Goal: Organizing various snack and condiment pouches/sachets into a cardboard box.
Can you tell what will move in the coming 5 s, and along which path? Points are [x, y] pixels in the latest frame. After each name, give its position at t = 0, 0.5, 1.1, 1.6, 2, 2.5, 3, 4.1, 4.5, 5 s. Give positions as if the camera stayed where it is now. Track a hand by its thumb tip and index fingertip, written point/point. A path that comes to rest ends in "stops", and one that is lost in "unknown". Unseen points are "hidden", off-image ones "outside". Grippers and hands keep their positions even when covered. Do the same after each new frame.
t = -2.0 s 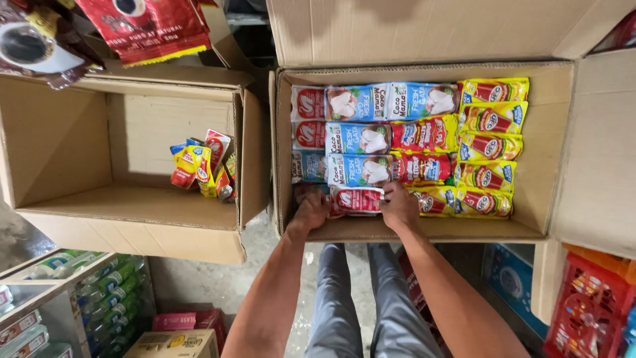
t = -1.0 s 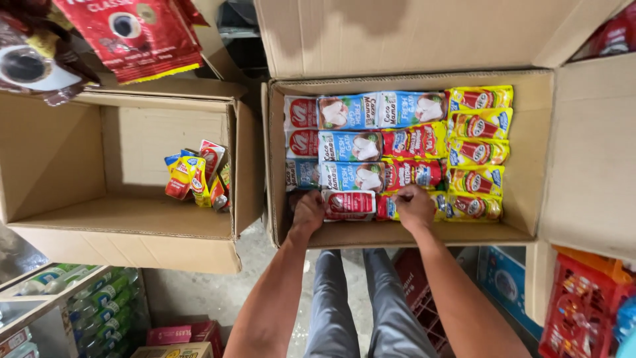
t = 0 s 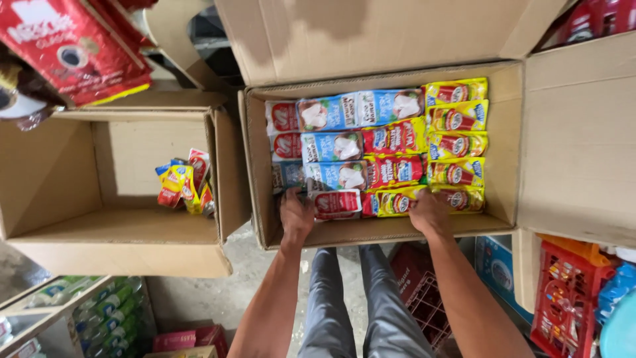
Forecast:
yellow UFC ketchup pouch bunch: hidden hidden hidden hidden hidden outside outside outside outside [332, 160]
left hand: [306, 198]/[298, 188] [383, 209]/[380, 193] [378, 211]/[375, 202] [381, 208]/[378, 206] [375, 208]/[374, 208] [610, 284]/[602, 220] [342, 163]/[303, 116] outside [163, 8]/outside [297, 176]/[303, 168]
right hand: [412, 204]/[418, 195] [421, 202]/[415, 197] [452, 228]/[449, 213] [428, 213]/[429, 211] [436, 220]/[442, 215] [476, 222]/[422, 195] [504, 243]/[404, 218] outside outside [334, 184]/[325, 147]

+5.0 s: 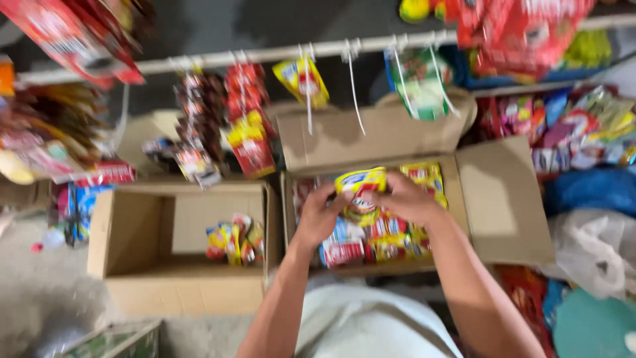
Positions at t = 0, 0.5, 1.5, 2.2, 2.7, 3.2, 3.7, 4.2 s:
yellow UFC ketchup pouch bunch: [362, 191] [454, 224] [423, 236] [399, 236] [397, 247] [393, 247] [395, 233] [395, 233]
left hand: [349, 194]/[350, 193] [431, 243]/[430, 232] [402, 241]/[396, 238] [379, 261]/[378, 259] [388, 261]/[374, 263] [378, 269]/[367, 263] [383, 258]/[382, 260] [492, 236]/[470, 212]
right hand: [365, 197]/[358, 184] [470, 221]/[461, 214] [450, 240]/[450, 238] [436, 257]/[434, 255] [417, 258]/[414, 256] [420, 254]/[414, 252] [427, 261]/[427, 256] [442, 214]/[430, 221]

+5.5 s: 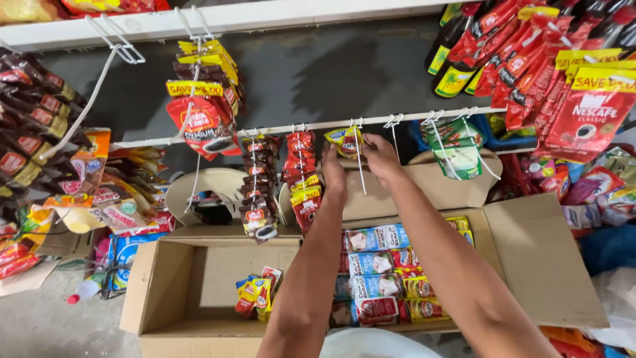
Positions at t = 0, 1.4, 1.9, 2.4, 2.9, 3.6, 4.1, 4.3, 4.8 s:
yellow UFC ketchup pouch bunch: [417, 287] [417, 287] [417, 287] [417, 287] [417, 287] [417, 287] [417, 287] [417, 287] [437, 311]
yellow UFC ketchup pouch: [347, 142] [395, 267] [494, 304] [553, 282] [561, 299] [523, 296] [506, 285] [497, 288] [494, 304]
left hand: [333, 147]/[327, 142] [384, 264]/[385, 260] [497, 327]/[495, 309] [552, 285]/[537, 268] [545, 303]/[539, 289] [508, 323]/[499, 308] [449, 301]/[451, 304] [428, 308]/[427, 312] [440, 305]/[437, 294]
right hand: [362, 145]/[361, 138] [408, 266]/[412, 257] [529, 304]/[524, 299] [606, 294]/[590, 290] [614, 310]/[600, 301] [537, 318]/[530, 305] [517, 297]/[505, 286] [509, 294]/[495, 286] [500, 301]/[488, 296]

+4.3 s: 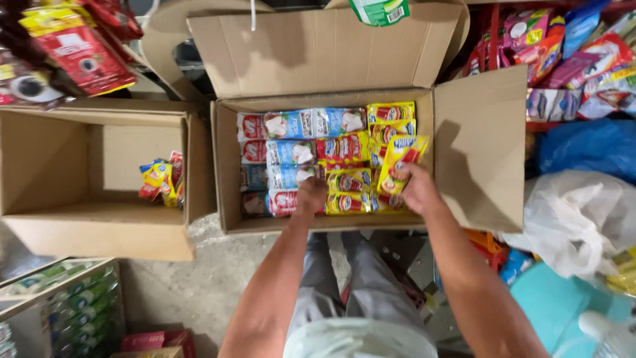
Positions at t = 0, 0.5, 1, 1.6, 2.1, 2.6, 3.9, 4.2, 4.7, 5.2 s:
yellow UFC ketchup pouch: [400, 164] [400, 180] [406, 174] [378, 182] [383, 178] [381, 176] [350, 165] [345, 163] [333, 151] [333, 151]
left hand: [325, 184]/[326, 188] [345, 181]/[346, 170] [350, 196]/[348, 196] [329, 181]/[320, 180] [324, 185]/[319, 186] [329, 191]/[320, 194] [333, 170]/[329, 154] [328, 169]/[322, 152] [322, 189]/[318, 191] [325, 172]/[320, 174]
right hand: [402, 170]/[394, 161] [400, 178]/[392, 172] [406, 175]/[399, 170] [378, 180]/[371, 180] [381, 178]/[375, 174] [379, 175]/[374, 172] [365, 171]/[374, 160] [365, 165]/[374, 169] [363, 186]/[367, 185] [367, 175]/[373, 176]

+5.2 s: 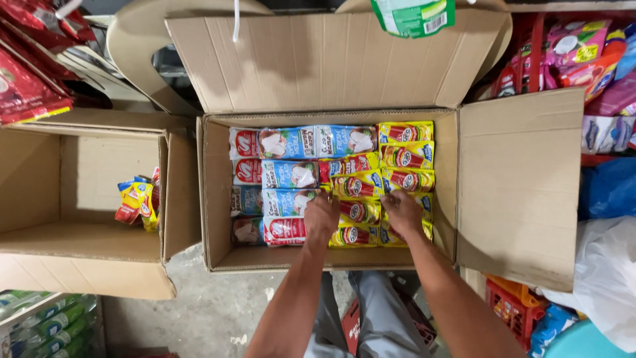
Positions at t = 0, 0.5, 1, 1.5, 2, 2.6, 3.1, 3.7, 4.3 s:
yellow UFC ketchup pouch bunch: [357, 212] [357, 209] [348, 202] [339, 194] stops
yellow UFC ketchup pouch: hidden hidden outside outside outside outside outside [256, 53] [230, 172]
white wire display hook: hidden hidden outside outside outside outside outside outside [163, 21]
left hand: [335, 195]/[330, 195] [325, 195]/[328, 196] [418, 214]/[396, 193] [393, 288]/[366, 168] outside outside outside outside [49, 100]/outside
right hand: [382, 199]/[389, 199] [388, 204]/[385, 203] [399, 179]/[380, 195] [416, 180]/[300, 157] outside outside outside [133, 49]/[132, 47] [221, 102]/[221, 103]

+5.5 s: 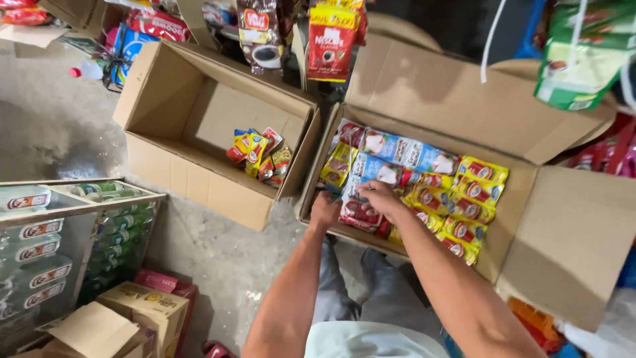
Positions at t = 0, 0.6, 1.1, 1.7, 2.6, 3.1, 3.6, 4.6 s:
yellow UFC ketchup pouch: [339, 165] [339, 165] [335, 169] [380, 207] [457, 226] [459, 196] [449, 175] [448, 173]
left hand: [339, 200]/[329, 191] [324, 200]/[321, 191] [323, 204]/[322, 200] [376, 201]/[380, 200] [452, 229]/[448, 217] [445, 197]/[443, 195] [429, 186]/[426, 173] [437, 185]/[433, 169]
right hand: [360, 189]/[358, 190] [333, 183]/[335, 176] [338, 188]/[335, 182] [396, 216]/[397, 204] [471, 235]/[472, 228] [479, 206]/[485, 205] [468, 198]/[471, 192] [461, 186]/[460, 181]

